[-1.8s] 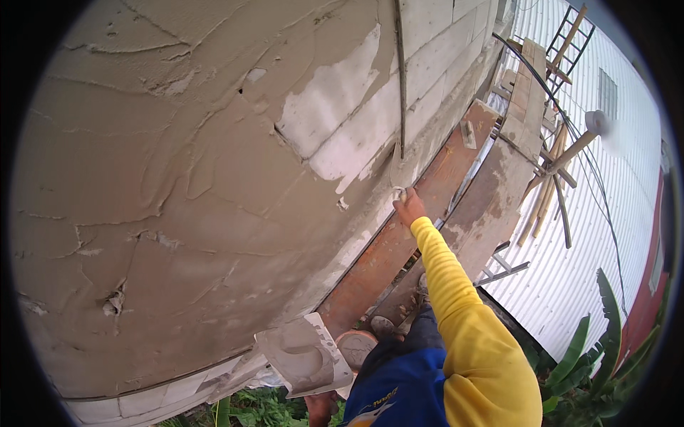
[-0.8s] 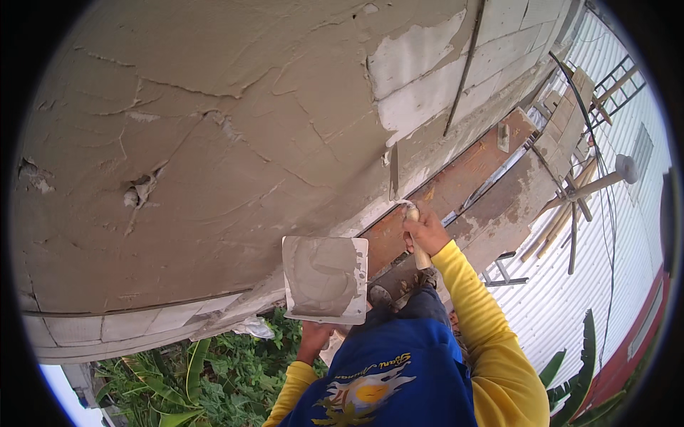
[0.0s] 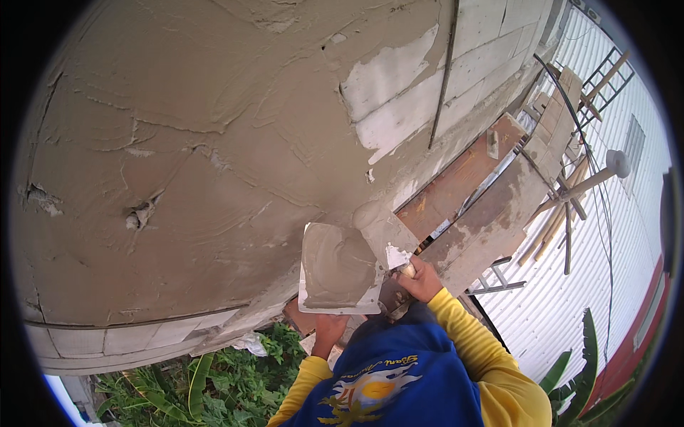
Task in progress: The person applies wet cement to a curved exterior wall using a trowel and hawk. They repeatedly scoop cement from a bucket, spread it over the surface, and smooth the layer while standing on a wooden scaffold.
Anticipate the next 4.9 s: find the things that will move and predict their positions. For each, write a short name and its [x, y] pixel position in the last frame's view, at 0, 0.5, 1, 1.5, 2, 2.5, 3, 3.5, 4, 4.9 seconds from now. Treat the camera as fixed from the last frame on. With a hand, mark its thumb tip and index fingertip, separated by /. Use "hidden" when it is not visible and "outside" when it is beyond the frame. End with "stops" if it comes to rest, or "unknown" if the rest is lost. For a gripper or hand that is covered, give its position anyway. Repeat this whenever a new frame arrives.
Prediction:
wooden-handled trowel: [387, 236] [328, 212] [353, 128] [287, 200] [360, 212] [372, 155] [367, 164] [388, 227] [386, 271] [358, 176]
square white plastering hawk: [340, 269] [296, 312] [294, 319] [291, 325] [286, 331] [292, 318] [299, 317] [317, 295] [351, 250] [307, 291]
left hand: [351, 308]/[342, 295] [319, 345]/[312, 338] [317, 354]/[307, 344] [315, 358]/[305, 348] [308, 357]/[303, 351] [308, 351]/[306, 348] [324, 350]/[319, 349] [333, 332]/[328, 326] [358, 300]/[349, 289] [329, 333]/[325, 329]
right hand: [397, 275]/[400, 261] [326, 245]/[343, 228] [336, 179]/[351, 165] [307, 236]/[320, 217] [346, 229]/[353, 228] [356, 183]/[364, 177] [359, 199]/[373, 189] [397, 269]/[403, 259] [412, 289]/[409, 275] [362, 223]/[378, 202]

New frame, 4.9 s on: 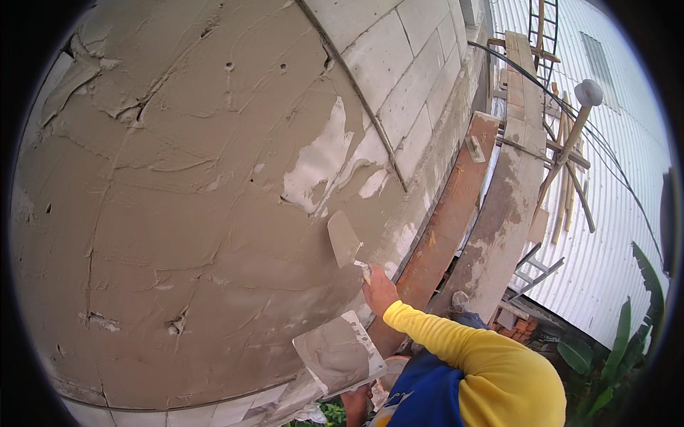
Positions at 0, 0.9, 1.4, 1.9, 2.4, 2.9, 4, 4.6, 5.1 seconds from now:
wooden-handled trowel: [346, 246] [383, 182] [377, 165] [368, 240] [386, 230] [372, 146] [350, 172] [389, 299] [382, 341]
square white plastering hawk: [339, 353] [339, 357] [341, 349] [347, 360] [351, 357] [348, 352] [337, 356] [339, 337] [352, 321]
left hand: [368, 384]/[364, 381] [363, 387]/[361, 386] [367, 379]/[366, 377] [373, 390]/[378, 392] [381, 387]/[376, 386] [375, 381]/[369, 377] [366, 385]/[361, 382] [361, 369]/[351, 360] [369, 369]/[357, 364]
right hand: [364, 284]/[371, 261] [370, 217]/[382, 204] [391, 199]/[398, 183] [382, 260]/[384, 248] [370, 257]/[375, 251] [374, 184]/[380, 174] [351, 205]/[360, 193] [415, 317]/[416, 303] [409, 349]/[401, 342]

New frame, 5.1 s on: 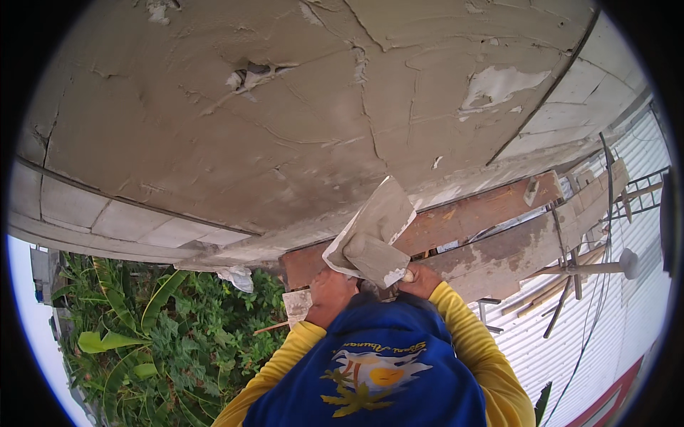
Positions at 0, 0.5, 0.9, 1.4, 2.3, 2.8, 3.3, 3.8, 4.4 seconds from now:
wooden-handled trowel: [379, 262] [501, 140] [469, 124] [502, 92] [417, 136] [450, 159] [467, 96] [425, 219] [417, 204]
square white plastering hawk: [374, 224] [334, 247] [328, 239] [339, 235] [331, 243] [325, 250] [331, 248] [339, 241] [350, 240]
left hand: [354, 279]/[345, 266] [331, 293]/[322, 278] [322, 288]/[312, 291] [331, 281]/[320, 284] [331, 288]/[323, 283] [326, 293]/[315, 304] [332, 295]/[329, 289] [331, 289]/[328, 279] [337, 276]/[327, 259]
right hand: [398, 288]/[394, 275] [469, 170]/[487, 163] [436, 154]/[451, 149] [469, 126]/[490, 121] [414, 175]/[432, 162] [441, 182]/[451, 181] [448, 132]/[461, 126] [428, 261]/[434, 250] [418, 239]/[418, 231]

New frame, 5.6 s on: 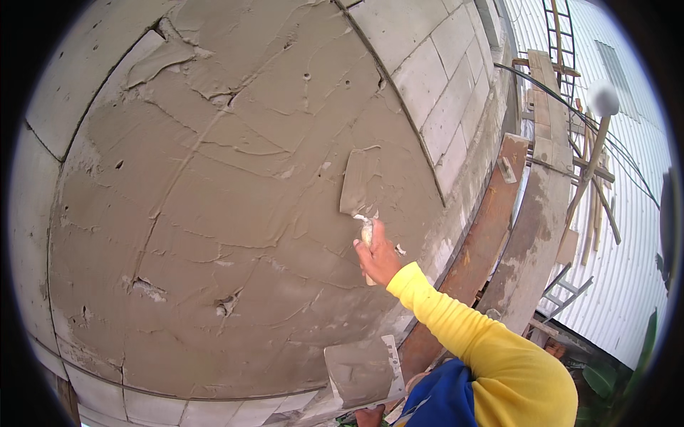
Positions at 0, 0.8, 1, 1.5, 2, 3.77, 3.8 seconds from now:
wooden-handled trowel: [360, 192] [366, 236] [354, 288] [422, 252] [386, 306] [347, 339] [342, 340]
square white plastering hawk: [362, 371] [361, 382] [362, 384] [361, 397] [358, 406] [277, 385] [276, 384]
left hand: [383, 402]/[376, 397] [381, 414]/[376, 411] [382, 414]/[377, 412] [385, 421]/[371, 414] outside/[372, 426] [339, 404]/[315, 398] [339, 404]/[313, 399]
right hand: [357, 248]/[364, 229] [368, 280]/[378, 269] [371, 314]/[377, 297] [412, 275]/[420, 270] [387, 335]/[396, 321] [361, 306]/[344, 310] [355, 308]/[339, 311]

